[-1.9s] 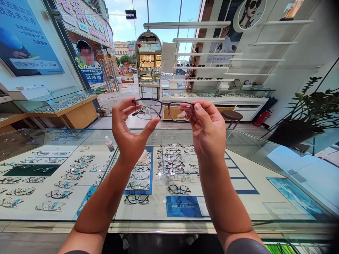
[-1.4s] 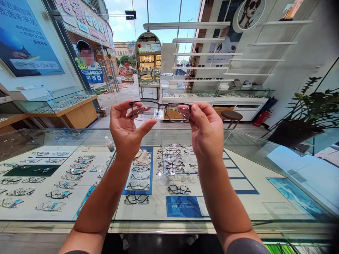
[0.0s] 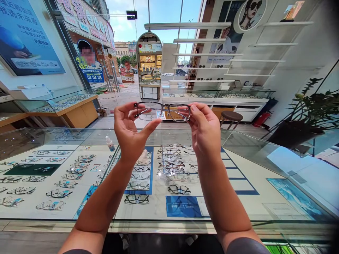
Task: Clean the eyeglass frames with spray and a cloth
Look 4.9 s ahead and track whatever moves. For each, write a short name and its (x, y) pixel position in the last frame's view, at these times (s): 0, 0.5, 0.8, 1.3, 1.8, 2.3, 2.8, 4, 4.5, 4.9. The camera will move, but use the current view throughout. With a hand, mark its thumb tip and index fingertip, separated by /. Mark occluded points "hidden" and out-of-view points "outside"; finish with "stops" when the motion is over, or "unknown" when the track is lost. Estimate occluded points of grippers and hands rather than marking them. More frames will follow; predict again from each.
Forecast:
dark-framed eyeglasses: (163, 111) (163, 111) (161, 127) (166, 133) (210, 152) (207, 163) (199, 162) (200, 159) (198, 147) (197, 146)
beige cleaning cloth: (144, 157) (144, 157) (144, 157) (144, 157) (144, 157) (140, 163) (141, 160) stops
left hand: (163, 124)/(136, 104) (157, 122)/(137, 102) (154, 137)/(146, 103) (159, 147)/(155, 108) (151, 152)/(148, 141) (137, 158)/(137, 159) (137, 158)/(136, 161) (139, 161)/(138, 163) stops
right hand: (191, 105)/(186, 106) (192, 106)/(185, 107) (175, 118)/(172, 118) (167, 136)/(164, 138) (214, 151)/(207, 149) (207, 156)/(207, 158) (205, 154)/(205, 155) (208, 149)/(210, 152) (203, 137)/(204, 139) (201, 138)/(202, 140)

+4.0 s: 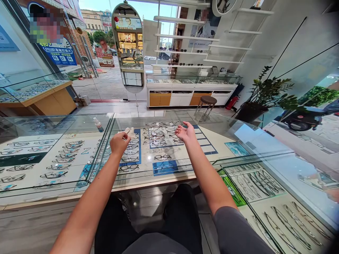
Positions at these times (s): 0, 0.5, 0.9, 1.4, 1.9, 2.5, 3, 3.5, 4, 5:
dark-framed eyeglasses: (176, 130) (176, 122) (176, 122) (179, 116) (158, 118) (148, 123) (148, 127) (145, 126) (148, 124) (151, 120)
left hand: (128, 137)/(127, 139) (128, 136)/(128, 138) (127, 136)/(128, 138) (127, 136)/(127, 138) (134, 123)/(132, 126) (143, 125)/(139, 130) (147, 129)/(147, 130) (145, 127)/(143, 129) (140, 126)/(139, 127) (137, 124)/(134, 127)
right hand: (182, 122)/(183, 124) (180, 114)/(180, 116) (178, 115)/(179, 117) (183, 107)/(183, 109) (163, 108)/(163, 110) (158, 116)/(153, 117) (158, 117)/(154, 118) (149, 123)/(150, 123) (149, 124)/(152, 126) (153, 119)/(154, 121)

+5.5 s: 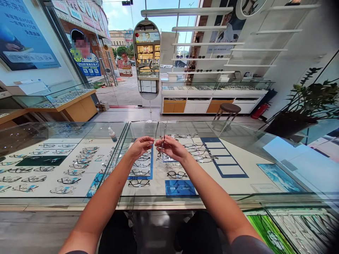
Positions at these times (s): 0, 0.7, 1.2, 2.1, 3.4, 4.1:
dark-framed eyeglasses: (160, 140) (160, 138) (162, 137) (171, 131) (176, 130) (170, 133)
left hand: (154, 143)/(152, 141) (152, 142)/(150, 140) (153, 144)/(150, 142) (150, 137)/(149, 138) (104, 132)/(104, 133) unknown
right hand: (164, 140)/(164, 140) (164, 140)/(165, 141) (166, 138)/(166, 139) (172, 133)/(174, 132) (176, 132)/(178, 131) (172, 137)/(173, 135)

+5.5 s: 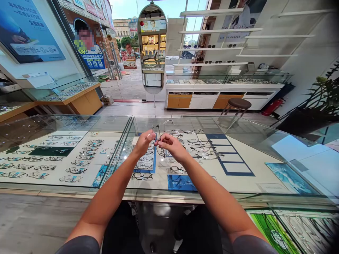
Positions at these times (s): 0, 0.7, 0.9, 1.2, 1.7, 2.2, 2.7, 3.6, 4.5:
dark-framed eyeglasses: (159, 142) (164, 134) (164, 134) (164, 133) (167, 132) (168, 131) (167, 132) (169, 131) (164, 134)
small spray bottle: (153, 137) (156, 144) (156, 143) (156, 143) (124, 126) (112, 130) stops
beige cleaning cloth: (136, 140) (136, 140) (136, 140) (136, 140) (136, 140) (136, 140) (136, 140) (136, 140) (153, 135)
left hand: (154, 132)/(152, 140) (163, 143)/(154, 147) (163, 141)/(155, 146) (163, 142)/(156, 145) (128, 125)/(126, 123) (117, 129)/(115, 129) (117, 130)/(115, 131) (140, 128)/(141, 129) (151, 128)/(147, 130)
right hand: (157, 143)/(161, 143) (165, 135)/(167, 136) (165, 136)/(167, 136) (165, 136)/(167, 136) (167, 134)/(171, 135) (168, 134)/(170, 135) (167, 134)/(170, 135) (169, 133)/(172, 134) (164, 136)/(166, 137)

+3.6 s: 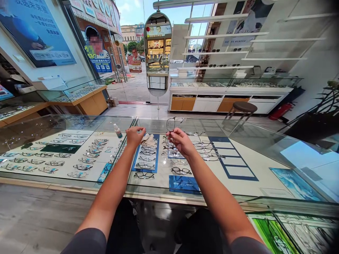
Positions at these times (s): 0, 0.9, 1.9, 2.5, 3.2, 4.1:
dark-framed eyeglasses: (171, 131) (166, 134) (163, 138) (162, 123) (164, 118) (161, 118)
beige cleaning cloth: (147, 139) (157, 133) (159, 133) (157, 118) (160, 95) hidden
left hand: (144, 129)/(144, 130) (155, 128)/(150, 130) (160, 134)/(161, 135) (163, 121)/(160, 123) (169, 110)/(164, 108) (167, 105)/(161, 108)
right hand: (171, 133)/(174, 135) (166, 136)/(169, 137) (161, 141)/(162, 143) (161, 127)/(162, 130) (170, 115)/(168, 116) (159, 126)/(160, 122)

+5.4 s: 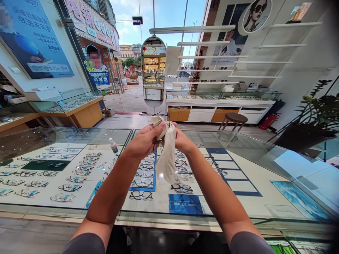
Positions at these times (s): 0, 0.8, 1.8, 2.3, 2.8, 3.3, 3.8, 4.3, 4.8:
dark-framed eyeglasses: (165, 131) (168, 130) (172, 135) (175, 136) (170, 136) (152, 127) (158, 131) (164, 131) (170, 120)
beige cleaning cloth: (166, 148) (171, 147) (163, 157) (163, 159) (163, 160) (162, 132) (156, 123) (158, 122) (167, 132)
left hand: (169, 122)/(175, 125) (174, 130)/(170, 134) (172, 131)/(168, 140) (174, 139)/(169, 145) (170, 139)/(166, 140) (163, 119)/(157, 118) (166, 122)/(160, 118) (159, 115)/(159, 116) (168, 127)/(170, 131)
right hand: (161, 145)/(159, 137) (159, 143)/(155, 136) (165, 148)/(167, 143) (167, 149)/(164, 144) (165, 149)/(169, 145) (163, 128)/(171, 137) (160, 130)/(161, 134) (163, 132)/(168, 135) (172, 122)/(175, 125)

